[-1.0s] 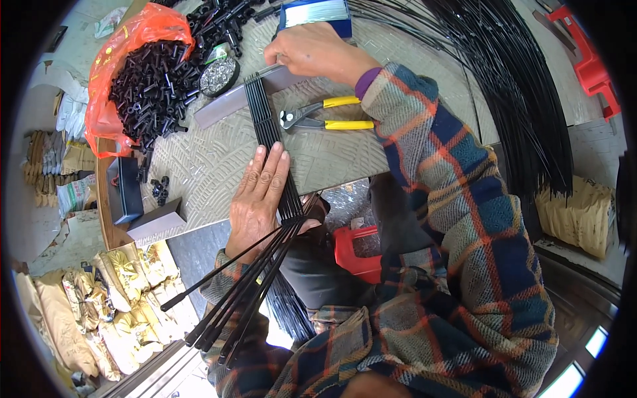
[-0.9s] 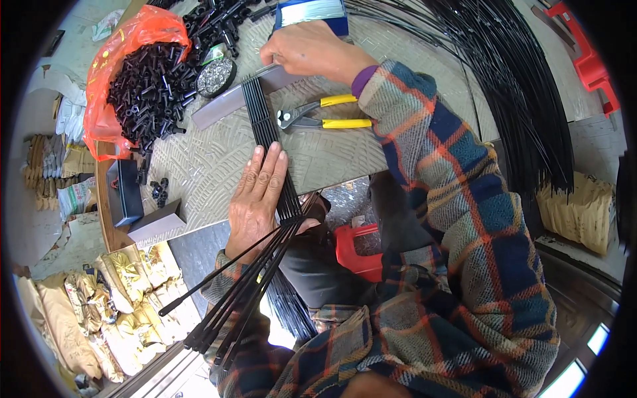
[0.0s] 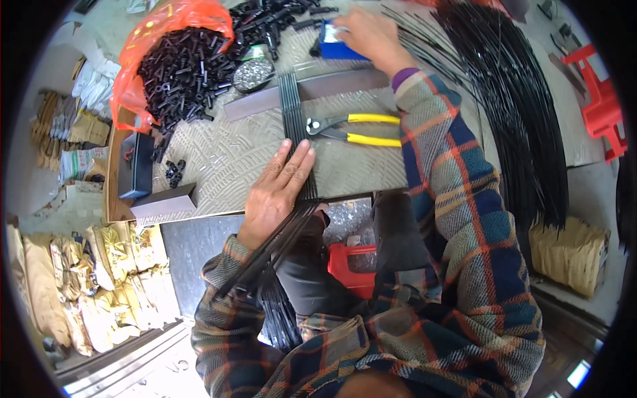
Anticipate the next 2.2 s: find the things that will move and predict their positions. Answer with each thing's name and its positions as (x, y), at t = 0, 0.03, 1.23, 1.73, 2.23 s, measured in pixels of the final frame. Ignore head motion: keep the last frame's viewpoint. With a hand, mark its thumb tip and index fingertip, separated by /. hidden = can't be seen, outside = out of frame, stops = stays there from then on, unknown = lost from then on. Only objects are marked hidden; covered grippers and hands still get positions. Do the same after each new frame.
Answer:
bundle of black umbrella ribs: (305, 191) (306, 193) (270, 248) (279, 249) (280, 248)
thin metal wire: hidden hidden (279, 208) (289, 220) (306, 219)
left hand: (322, 205)/(311, 153) (321, 204)/(310, 152) (272, 222)/(286, 182) (288, 223)/(304, 186) (296, 228)/(311, 188)
right hand: (340, 32)/(344, 30) (342, 33)/(347, 32) (328, 204)/(289, 210) (348, 202)/(296, 221) (353, 210)/(334, 212)

